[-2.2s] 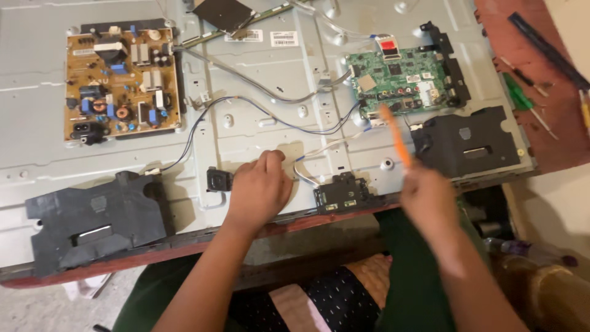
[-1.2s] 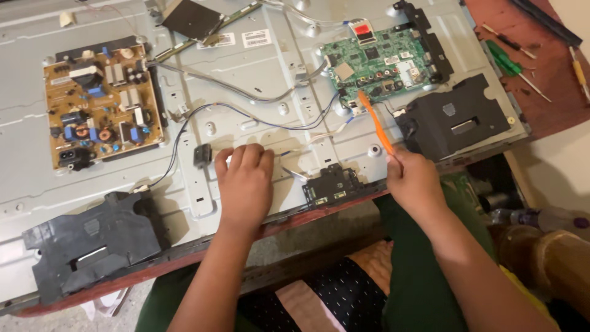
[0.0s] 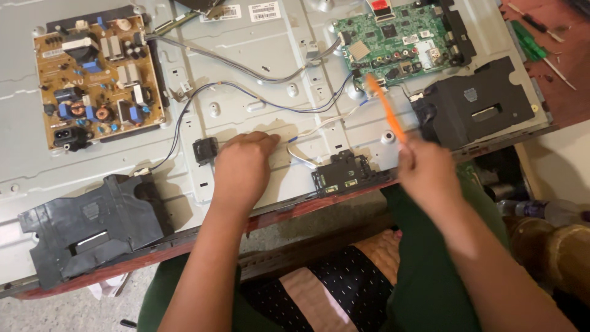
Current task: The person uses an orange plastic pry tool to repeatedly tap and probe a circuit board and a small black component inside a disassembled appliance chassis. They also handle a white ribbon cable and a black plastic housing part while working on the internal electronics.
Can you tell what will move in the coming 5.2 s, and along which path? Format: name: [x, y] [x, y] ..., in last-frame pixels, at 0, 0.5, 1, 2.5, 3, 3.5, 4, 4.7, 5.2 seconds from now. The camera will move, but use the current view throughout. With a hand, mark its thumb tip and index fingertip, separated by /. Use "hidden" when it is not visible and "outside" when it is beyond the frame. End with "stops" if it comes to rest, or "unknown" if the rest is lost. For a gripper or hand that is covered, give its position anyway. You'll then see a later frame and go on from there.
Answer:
white ribbon cable: [295, 138] [295, 138] [295, 138] [295, 138] [291, 142] [301, 139] [316, 130] stops
small black square button module: [205, 149] [205, 149] [205, 149] [205, 149] [207, 163] [220, 168] [227, 169] [233, 179] [232, 180]
left hand: [263, 151]/[276, 137] [262, 151]/[278, 139] [277, 155]/[280, 126] [285, 157]/[286, 150] [288, 155]/[279, 151] [295, 146]/[291, 132] [307, 138]/[307, 133] stops

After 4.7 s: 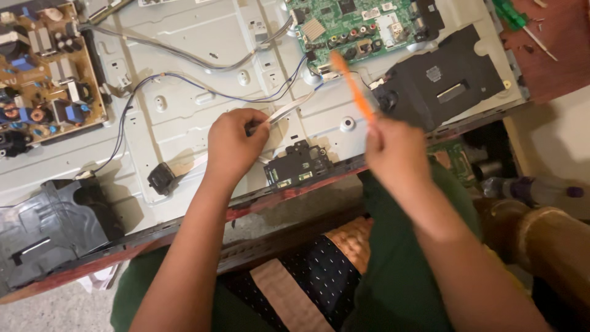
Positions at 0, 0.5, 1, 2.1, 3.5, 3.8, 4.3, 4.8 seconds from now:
small black square button module: [162, 178] [164, 179] [162, 177] [151, 166] [145, 162] [135, 162] [132, 169] [143, 179]
right hand: [369, 132]/[367, 133] [369, 129]/[369, 124] [370, 127]/[369, 118] [366, 132]/[370, 137] [369, 136]/[370, 134] [367, 140]/[368, 135] [365, 137]/[366, 132] [366, 136]/[366, 127]

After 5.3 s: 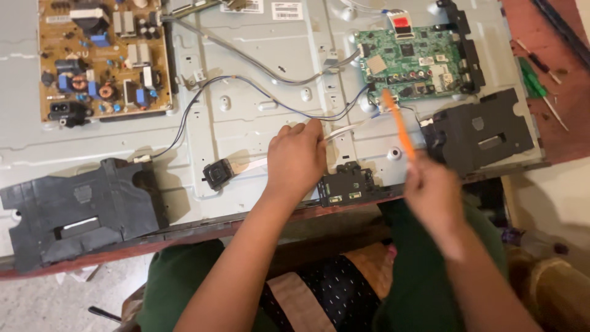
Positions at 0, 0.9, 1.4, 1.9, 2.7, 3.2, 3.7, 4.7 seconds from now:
orange toothbrush: [401, 127] [482, 61] [443, 72] outside [550, 60] [403, 90] [351, 109] [451, 78]
white ribbon cable: [329, 136] [333, 137] [332, 133] [331, 139] [330, 133] [325, 134] [305, 139] [305, 139]
small black square button module: [218, 173] [221, 171] [219, 166] [216, 167] [217, 165] [213, 160] [213, 153] hidden
left hand: [322, 143]/[317, 138] [326, 144]/[322, 141] [325, 140]/[321, 140] [323, 145]/[318, 143] [323, 144]/[321, 139] [312, 158]/[315, 141] [283, 174]/[287, 155] [236, 135]/[223, 128]
right hand: [412, 167]/[409, 161] [417, 76]/[420, 73] [401, 83]/[404, 86] [529, 108]/[538, 108] [508, 97]/[511, 99] [409, 138]/[407, 129] [375, 137]/[374, 120] [456, 105]/[458, 105]

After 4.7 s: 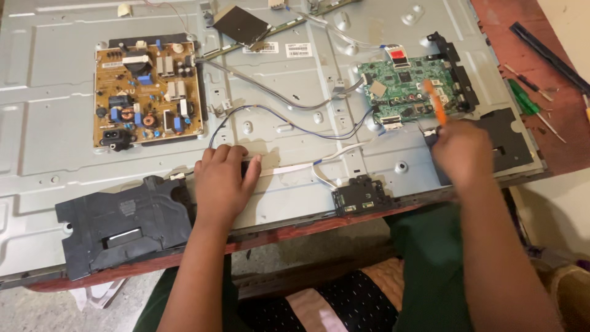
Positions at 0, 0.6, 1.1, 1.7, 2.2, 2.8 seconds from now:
orange toothbrush: [438, 108] [433, 108] [431, 109] [437, 110] [423, 112] [427, 111]
left hand: [257, 159]/[245, 154] [258, 158]/[250, 156] [261, 163]/[249, 155] [258, 162]/[250, 155] [257, 164]/[254, 151] [268, 164]/[258, 144]
right hand: [445, 130]/[447, 130] [439, 128]/[441, 129] [434, 129]/[436, 127] [440, 132]/[442, 131] [426, 138]/[429, 136] [433, 134]/[431, 130]

